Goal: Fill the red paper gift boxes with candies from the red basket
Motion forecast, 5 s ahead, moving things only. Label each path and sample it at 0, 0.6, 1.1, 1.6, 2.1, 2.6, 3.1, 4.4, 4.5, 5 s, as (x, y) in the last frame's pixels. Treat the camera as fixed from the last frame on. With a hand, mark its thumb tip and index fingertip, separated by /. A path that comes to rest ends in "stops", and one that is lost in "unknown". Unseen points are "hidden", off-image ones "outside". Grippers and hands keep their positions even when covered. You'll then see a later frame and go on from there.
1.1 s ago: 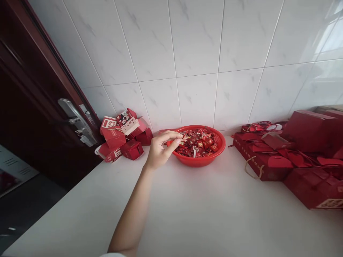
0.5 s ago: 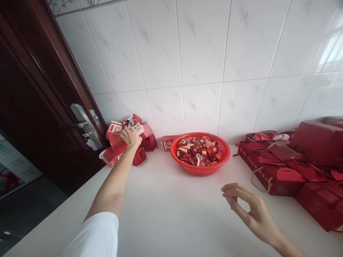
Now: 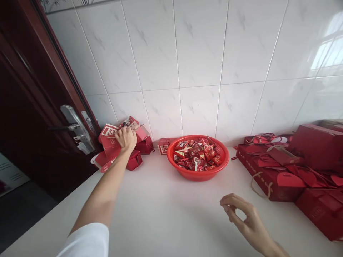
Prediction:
gift box with cartoon wedding couple: (130, 125) (178, 166) (198, 197) stops
large red and gold candy packet: hidden hidden hidden hidden (209, 150) (203, 148) (216, 146) stops
left hand: (132, 131)/(133, 129) (174, 137)/(175, 143) (202, 170)/(204, 174) (198, 168)/(197, 168) (190, 156)/(191, 158) (206, 152)/(205, 141) (198, 158)/(197, 160) (202, 145)/(206, 143) (200, 153)/(203, 154) (196, 151)/(197, 145)
right hand: (225, 205)/(221, 211) (231, 185)/(225, 179) (207, 171)/(213, 181) (212, 158)/(213, 166) (204, 148)/(210, 148) (208, 139)/(209, 142) (219, 140)/(219, 139) (212, 141)/(213, 141) stops

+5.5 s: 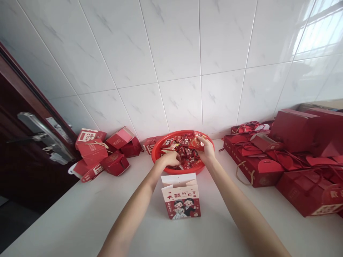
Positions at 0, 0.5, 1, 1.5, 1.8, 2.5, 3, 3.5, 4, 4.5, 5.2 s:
left hand: (177, 165)/(178, 166) (182, 164)/(182, 160) (181, 146)/(181, 140) (181, 148)/(183, 140) (168, 141)/(172, 139) (172, 155)/(173, 145) (192, 165)/(197, 166) (198, 161)/(197, 161) (181, 148)/(184, 139) (177, 146)/(177, 135) (180, 146)/(175, 130)
right hand: (196, 136)/(198, 136) (196, 137)/(197, 137) (190, 139)/(190, 138) (188, 140)/(189, 139) (192, 138)/(194, 137) (194, 137)/(196, 136) (200, 135)/(201, 135) (201, 136)/(202, 135) (200, 136)/(202, 136) stops

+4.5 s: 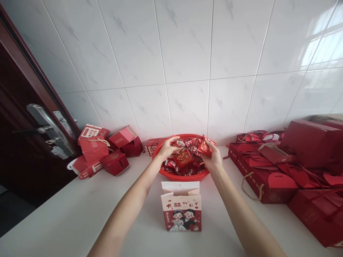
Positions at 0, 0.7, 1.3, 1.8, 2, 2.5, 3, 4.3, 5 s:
large red and gold candy packet: (204, 147) (204, 149) (203, 148) (200, 147) (200, 147) (200, 148) (208, 158) (186, 172) (186, 193)
small orange-red candy packet: hidden hidden hidden hidden (179, 145) (172, 165) (180, 183) hidden hidden
left hand: (180, 150)/(181, 138) (183, 150)/(179, 133) (185, 145)/(184, 142) (187, 144)/(184, 140) (186, 143)/(184, 138) (172, 167)/(175, 153) (182, 187)/(186, 183) (186, 204)/(192, 183) (186, 207)/(192, 183)
right hand: (204, 141)/(207, 140) (203, 142)/(205, 141) (202, 141)/(204, 140) (200, 142)/(202, 140) (198, 142)/(199, 141) (197, 143)/(195, 141) (204, 154)/(205, 147) (181, 173)/(182, 176) (189, 195)/(174, 198)

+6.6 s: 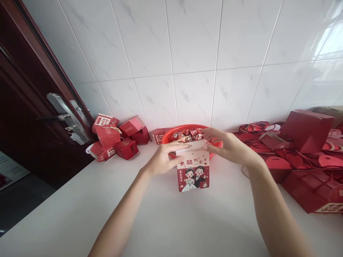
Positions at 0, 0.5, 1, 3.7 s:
gift box with cartoon wedding couple: (193, 168) (192, 161) (197, 168) hidden
left hand: (184, 156)/(190, 146) (182, 148)/(180, 130) (189, 151)/(188, 139) (192, 158)/(195, 159)
right hand: (201, 147)/(197, 137) (199, 146)/(194, 148) (204, 153)/(198, 151) outside

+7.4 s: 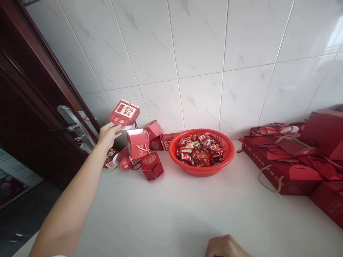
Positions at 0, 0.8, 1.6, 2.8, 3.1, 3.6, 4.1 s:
red double-happiness gift box with cord handles: (124, 116) (223, 213) (227, 209) (211, 202) stops
red and white candy packet: hidden hidden hidden (218, 148) (218, 148) (209, 141) (207, 138)
left hand: (126, 125)/(122, 124) (219, 181)/(218, 190) (232, 209)/(224, 189) (187, 143)/(189, 137) (186, 153)/(190, 139) (197, 145)/(200, 136) (195, 152)/(185, 136)
right hand: outside (262, 166)/(252, 165) (245, 203)/(234, 191) (211, 134)/(213, 137) (205, 143)/(206, 143) (202, 139)/(204, 140) (204, 142)/(206, 140)

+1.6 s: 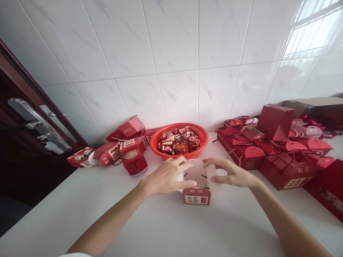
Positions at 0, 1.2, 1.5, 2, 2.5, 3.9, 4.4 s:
red double-happiness gift box with cord handles: (196, 186) (186, 183) stops
red and white candy packet: hidden (192, 138) (192, 138) (184, 133) (183, 130) (193, 124) (197, 124)
small red candy packet: hidden hidden hidden hidden hidden (181, 148) (169, 135)
left hand: (198, 184)/(195, 171) (166, 136)/(168, 131) (167, 146)/(171, 133) (176, 137)/(179, 130) (175, 145)/(166, 130) (181, 151)/(185, 148) (167, 132)/(168, 127)
right hand: (209, 179)/(203, 171) (186, 126)/(188, 129) (183, 135)/(183, 136) (180, 132)/(183, 133) (182, 135)/(184, 132) (192, 125)/(193, 127) (195, 123)/(196, 124)

